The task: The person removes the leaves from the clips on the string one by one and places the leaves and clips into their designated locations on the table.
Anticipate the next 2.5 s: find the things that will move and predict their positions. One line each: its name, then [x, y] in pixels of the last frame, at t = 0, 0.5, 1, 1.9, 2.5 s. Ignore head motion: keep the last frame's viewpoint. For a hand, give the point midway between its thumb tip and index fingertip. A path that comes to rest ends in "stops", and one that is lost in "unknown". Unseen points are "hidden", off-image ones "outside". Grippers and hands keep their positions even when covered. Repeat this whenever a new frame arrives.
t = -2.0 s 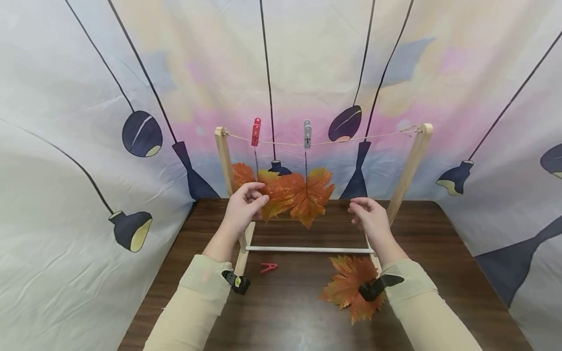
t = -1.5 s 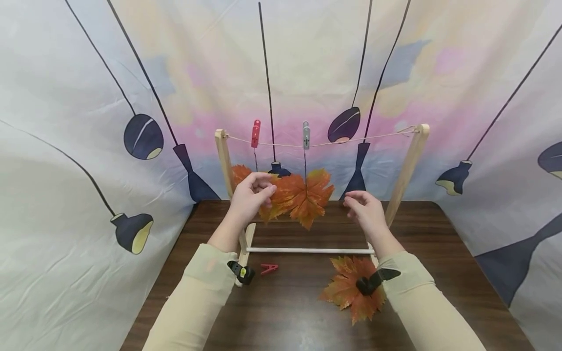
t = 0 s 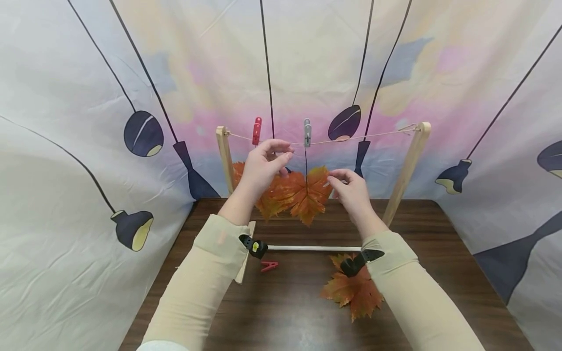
left hand: [285, 149] [289, 133] [296, 126] [304, 124] [305, 122]
right hand: [322, 176] [315, 168] [304, 162] [298, 159] [297, 160]

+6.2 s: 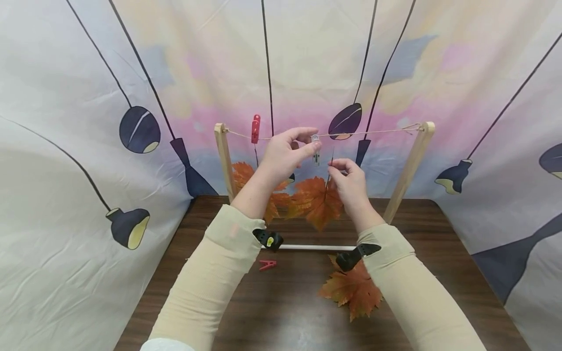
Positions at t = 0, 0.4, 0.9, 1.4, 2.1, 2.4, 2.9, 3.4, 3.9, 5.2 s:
gray clothespin: [315, 148] [316, 156] [313, 160] [311, 170] [310, 182] [310, 185] [305, 181] [298, 189] [295, 196] [283, 202]
orange maple leaf: [318, 202] [324, 203] [330, 205] [333, 208] [336, 211] [335, 214] [339, 213] [337, 218] [338, 221] [339, 227]
left hand: [313, 136] [314, 146] [310, 150] [308, 161] [304, 177] [303, 178] [298, 173] [288, 181] [284, 189] [269, 197]
right hand: [322, 165] [330, 168] [337, 172] [344, 176] [350, 183] [351, 183] [357, 183] [358, 188] [363, 191] [365, 202]

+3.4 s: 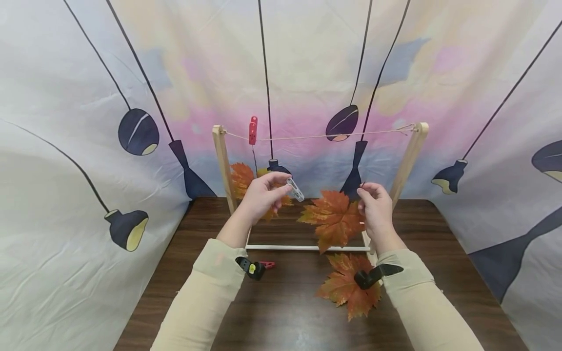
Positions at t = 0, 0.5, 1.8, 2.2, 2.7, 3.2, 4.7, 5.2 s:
gray clothespin: [295, 189] [292, 196] [281, 203] [277, 211] [275, 218] [272, 221] [259, 239] [260, 249]
orange maple leaf: [335, 218] [336, 220] [336, 227] [335, 233] [335, 244] [335, 249] [340, 260] [341, 263]
left hand: [285, 182] [281, 189] [267, 198] [263, 207] [262, 214] [260, 217] [247, 237] [249, 249]
right hand: [355, 188] [359, 191] [362, 202] [360, 208] [356, 219] [358, 224] [365, 237] [367, 240]

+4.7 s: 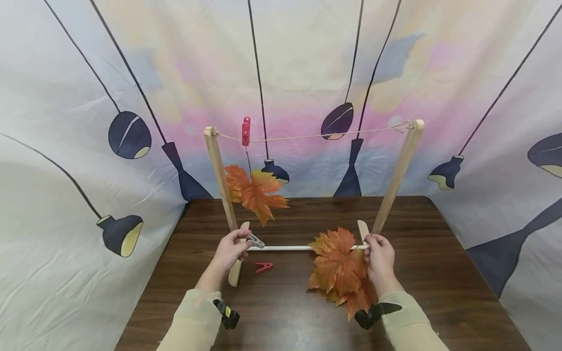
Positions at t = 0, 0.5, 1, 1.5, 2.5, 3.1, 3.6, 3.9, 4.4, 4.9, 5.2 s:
gray clothespin: [256, 241] [257, 251] [261, 262] [262, 271] [262, 284] stops
orange maple leaf: [338, 260] [339, 262] [338, 262] [338, 263] [337, 265] [337, 272] [341, 276] stops
left hand: [244, 239] [246, 251] [250, 261] [250, 271] [248, 287] stops
right hand: [363, 236] [364, 239] [364, 240] [364, 241] [363, 243] [362, 250] [364, 255] [366, 259] [367, 261] stops

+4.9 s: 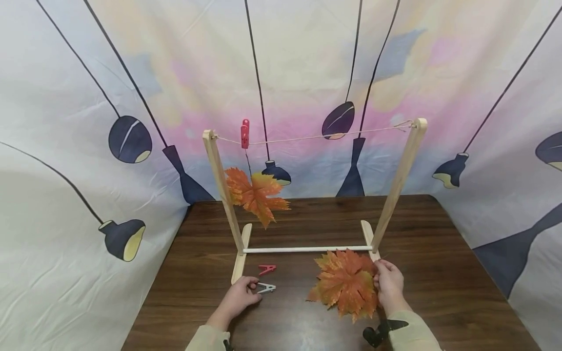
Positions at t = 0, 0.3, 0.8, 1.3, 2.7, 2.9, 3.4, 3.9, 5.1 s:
left hand: [253, 292] [252, 290] [251, 278] [251, 265] [249, 245] [249, 240] [248, 233] [246, 227] [244, 212]
right hand: [373, 262] [374, 262] [378, 261] [381, 256] [368, 232] [367, 230] [361, 223] [357, 212] [344, 193]

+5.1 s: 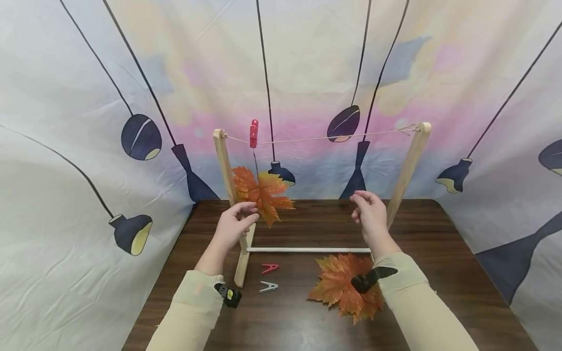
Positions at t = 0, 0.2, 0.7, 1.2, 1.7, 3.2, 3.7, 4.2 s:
left hand: [249, 210] [249, 208] [251, 196] [249, 186] [248, 171] [244, 134] [242, 119] [247, 119]
right hand: [348, 194] [344, 191] [332, 183] [326, 175] [320, 171] [303, 169] [294, 170] [285, 168]

